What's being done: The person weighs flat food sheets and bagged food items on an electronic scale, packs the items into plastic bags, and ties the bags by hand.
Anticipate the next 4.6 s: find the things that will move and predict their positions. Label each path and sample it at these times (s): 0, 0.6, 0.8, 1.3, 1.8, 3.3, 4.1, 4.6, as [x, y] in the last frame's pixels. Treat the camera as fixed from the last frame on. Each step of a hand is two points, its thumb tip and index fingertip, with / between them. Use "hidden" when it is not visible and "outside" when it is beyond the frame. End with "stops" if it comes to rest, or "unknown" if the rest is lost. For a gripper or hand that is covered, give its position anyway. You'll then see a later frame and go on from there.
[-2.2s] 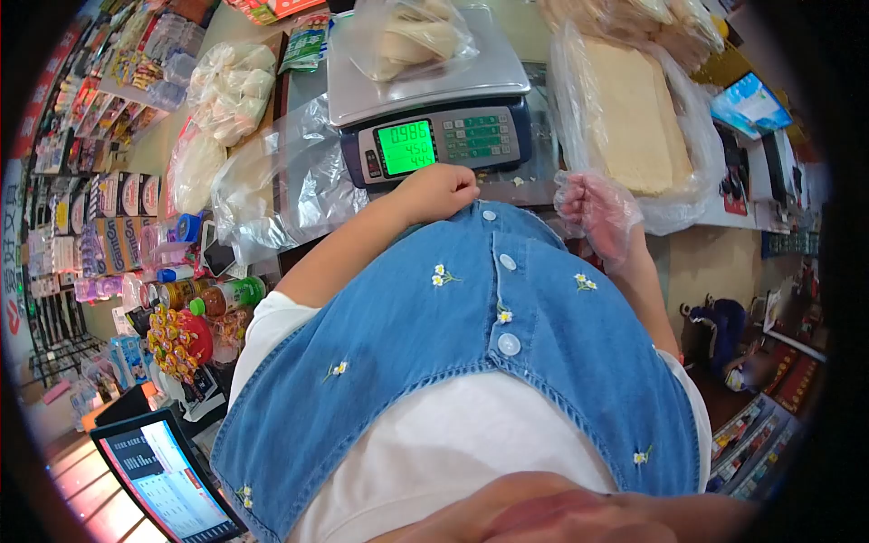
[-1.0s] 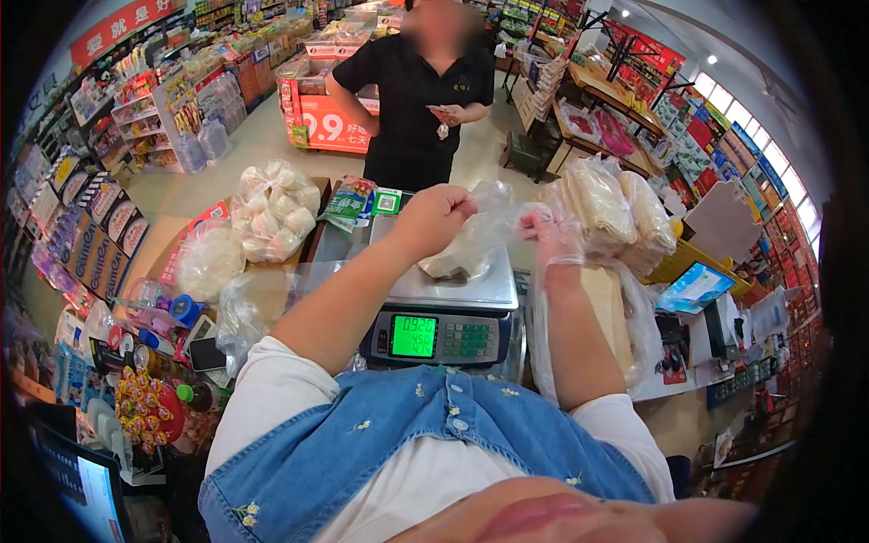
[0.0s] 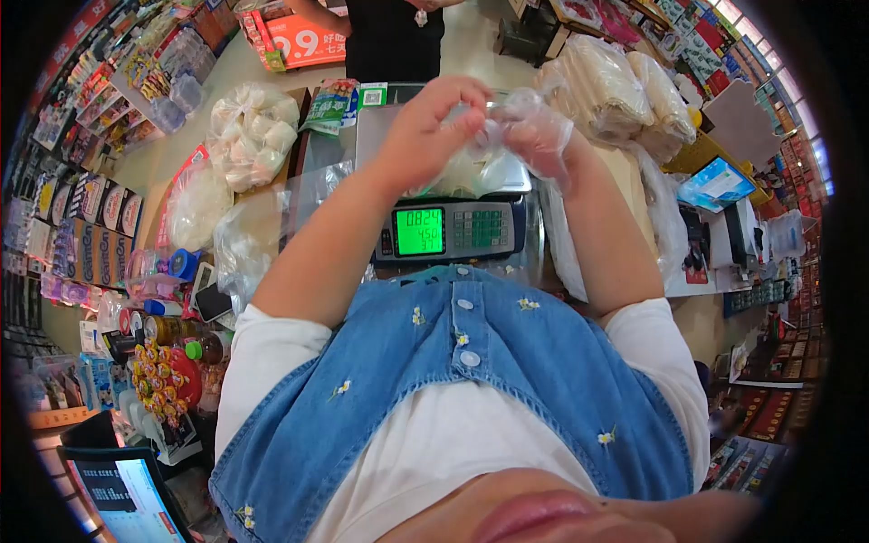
small clear bag of beige food pieces: [475, 163] [443, 159] [441, 159] [449, 167] [443, 162] [455, 194] [462, 150] [453, 160]
left hand: [477, 122]/[482, 118] [374, 127]/[377, 133] [385, 127]/[390, 113] [427, 150]/[431, 127] [377, 84]/[395, 98] [456, 154]/[465, 149] [444, 100]/[445, 97] [320, 118]/[326, 129]
right hand: [495, 111]/[481, 120] [503, 138]/[510, 141] [494, 143]/[496, 135] [464, 153]/[457, 130] [532, 97]/[516, 129] [463, 150]/[460, 143] [494, 110]/[495, 107] [526, 277]/[526, 282]

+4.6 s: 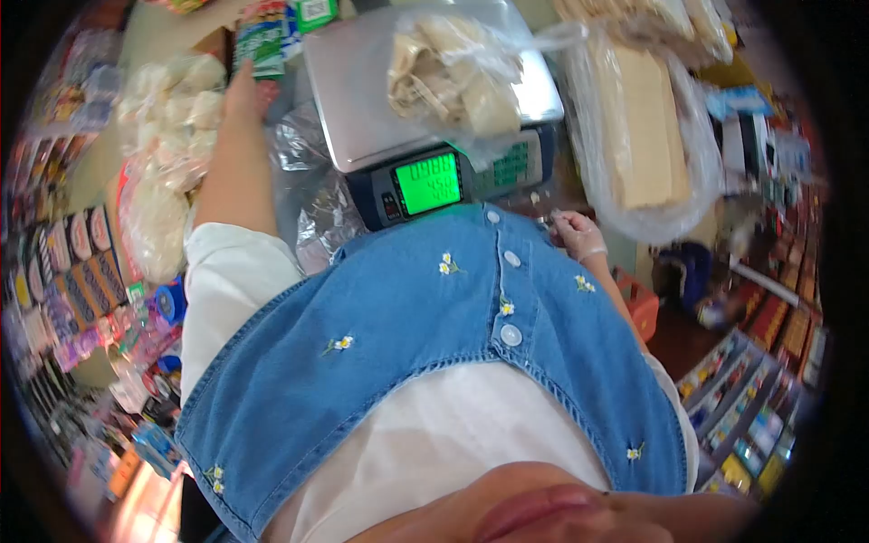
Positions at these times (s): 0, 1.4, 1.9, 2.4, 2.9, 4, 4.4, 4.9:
green pack of sausages: [261, 41] [362, 102] stops
translucent plastic carrier bag: hidden hidden hidden [462, 237] [459, 227] [456, 235] [463, 237] [460, 266]
left hand: [251, 60]/[264, 69] [385, 154]/[398, 173] [457, 277]/[453, 275] [476, 251]/[473, 246] [461, 220]/[456, 210] [466, 232]/[450, 228] [463, 246]/[454, 241] [442, 308]/[436, 304]
right hand: [557, 214]/[555, 217] [549, 265]/[548, 272] [558, 286]/[555, 287] [609, 316]/[610, 316] [616, 325]/[614, 326] [603, 321]/[601, 322] [591, 324]/[590, 325] [582, 290]/[582, 282]

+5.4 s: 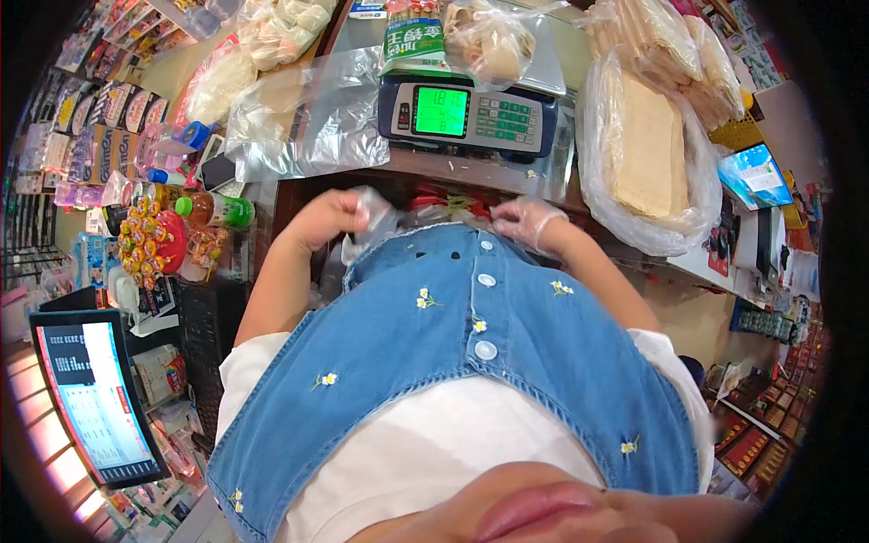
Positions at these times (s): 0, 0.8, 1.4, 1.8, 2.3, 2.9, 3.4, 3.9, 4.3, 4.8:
translucent plastic carrier bag: [371, 221] [428, 99] [473, 78] [457, 83] [487, 58] [474, 72] [468, 79] [415, 81] [426, 83] [341, 101]
left hand: [366, 232]/[372, 229] [429, 149]/[413, 91] [451, 110]/[464, 108] [454, 126]/[464, 123] [431, 89]/[441, 86] [411, 99]/[417, 101] [397, 89]/[403, 94] [466, 138]/[458, 141] [269, 53]/[273, 71] [221, 108]/[223, 99]
right hand: [497, 228]/[495, 216] [445, 110]/[462, 126] [500, 116]/[518, 128] [498, 90]/[483, 88] [500, 91]/[494, 80] [511, 81]/[506, 79] [532, 84]/[523, 97] [454, 134]/[472, 149] [532, 111]/[540, 114] [431, 32]/[414, 22]

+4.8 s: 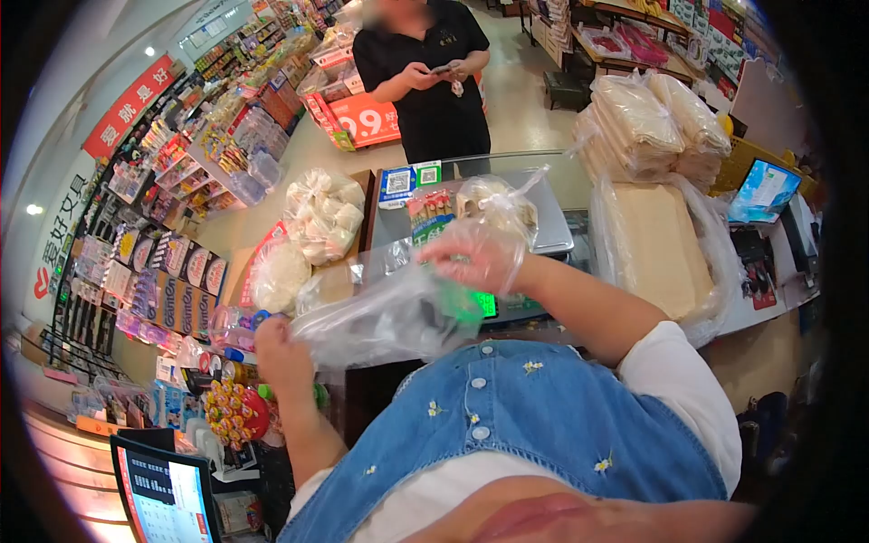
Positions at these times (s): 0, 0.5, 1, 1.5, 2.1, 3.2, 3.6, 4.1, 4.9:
small clear bag of beige food pieces: [496, 208] [496, 208] [496, 208] [496, 208] [496, 208] [496, 208] [515, 220] [428, 236] [413, 233]
green pack of sausages: [432, 221] [427, 237] [423, 237] [464, 227] [501, 289] [427, 247] [422, 248] [399, 264] hidden
translucent plastic carrier bag: [387, 319] [371, 333] [369, 333] [400, 321] [446, 272] [419, 257] [414, 258] [416, 257] [436, 231]
left hand: [293, 331]/[293, 323] [362, 386]/[365, 390] [321, 359]/[319, 348] [359, 356]/[363, 340] [377, 279]/[388, 258] [376, 285]/[375, 278] [374, 288]/[368, 268] [371, 271]/[379, 266] [387, 271]/[388, 263]
right hand: [439, 269]/[425, 258] [447, 266]/[429, 239] [433, 261]/[425, 216] [480, 237]/[477, 225] [491, 307]/[483, 267] [449, 234]/[441, 225] [513, 194]/[517, 190] [435, 183]/[431, 182] [487, 209]/[492, 203]

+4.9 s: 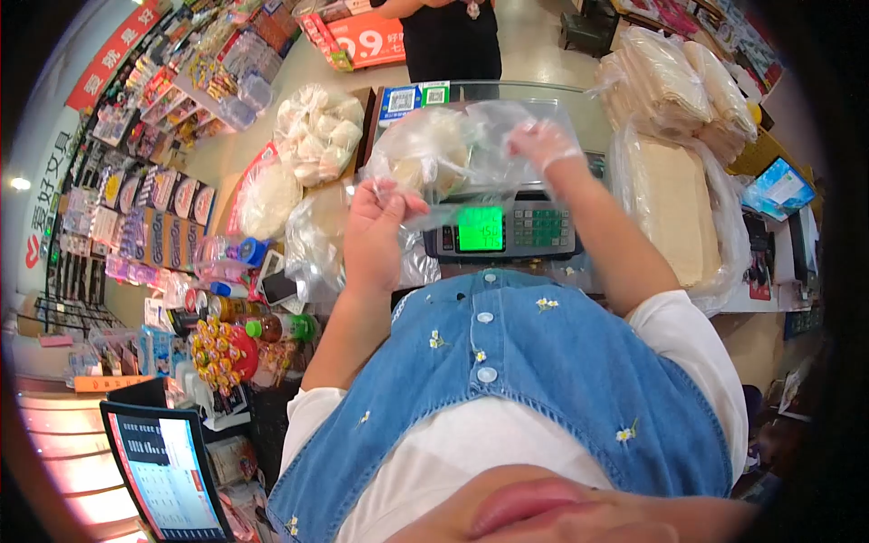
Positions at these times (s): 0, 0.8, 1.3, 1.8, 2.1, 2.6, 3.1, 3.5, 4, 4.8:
small clear bag of beige food pieces: [428, 152] [403, 114] [402, 58] [383, 84] [383, 84] [383, 84] [383, 84] hidden hidden hidden
green pack of sausages: hidden [438, 133] [430, 67] [423, 89] [423, 89] [423, 89] hidden hidden hidden hidden
translucent plastic carrier bag: [455, 152] [407, 99] [405, 56] [382, 82] [382, 82] [382, 82] [382, 82] hidden hidden hidden
large clear plastic bag: [326, 244] [326, 244] [326, 244] [326, 244] [368, 237] [371, 239] [380, 241] [424, 231] [462, 251] [484, 257]
left hand: [394, 195]/[395, 186] outside [365, 16]/[370, 15] [301, 108]/[301, 107] [301, 223]/[291, 233] [307, 237]/[303, 236] [332, 229]/[335, 233] [470, 255]/[478, 251] [459, 266]/[460, 269] [470, 221]/[479, 236]
right hand: [511, 135]/[516, 129] [585, 252]/[581, 220] [610, 237]/[607, 217] [587, 228]/[581, 210] [576, 232]/[569, 213] [571, 275]/[566, 252] [565, 288]/[560, 270] [479, 286]/[479, 262] [494, 250]/[509, 252] [531, 235]/[541, 243]

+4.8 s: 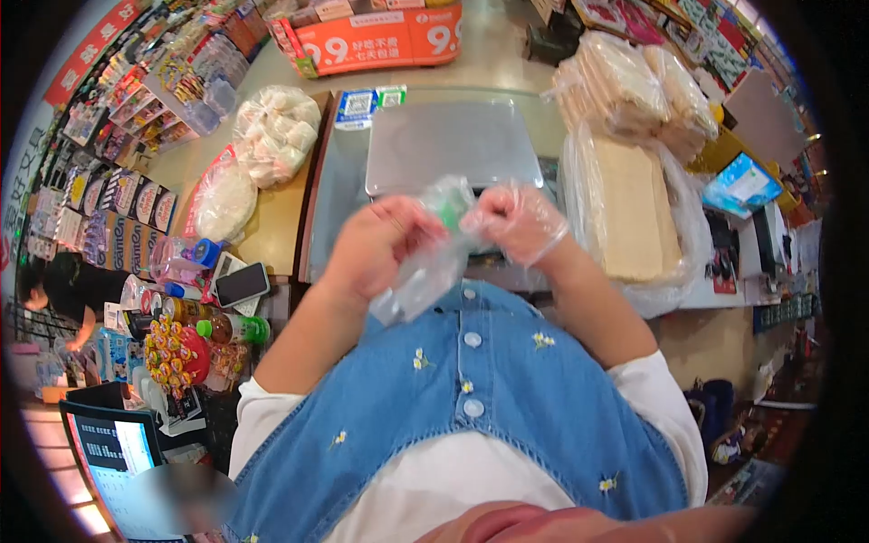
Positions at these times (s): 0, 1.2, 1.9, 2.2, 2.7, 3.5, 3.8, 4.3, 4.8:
large clear plastic bag: [432, 251] [460, 162] stops
stack of flat beige tofu sheets: [634, 210] [634, 210] [634, 210] [625, 212] [623, 205] [651, 167] [685, 112] [518, 151] [465, 160]
left hand: [411, 207]/[421, 221] [351, 212]/[362, 201] [430, 209]/[432, 183] [446, 226]/[451, 202] [429, 242]/[432, 220] [434, 236]/[436, 213] [500, 188]/[507, 182] [361, 144]/[401, 126] [372, 179]/[359, 158]
right hand: [476, 223]/[486, 230] [557, 223]/[550, 212] [612, 272]/[616, 236] [623, 247]/[634, 247] [618, 250]/[630, 241] [685, 161]/[694, 152] [740, 102]/[741, 89] [616, 122]/[605, 78] [614, 198]/[620, 175]

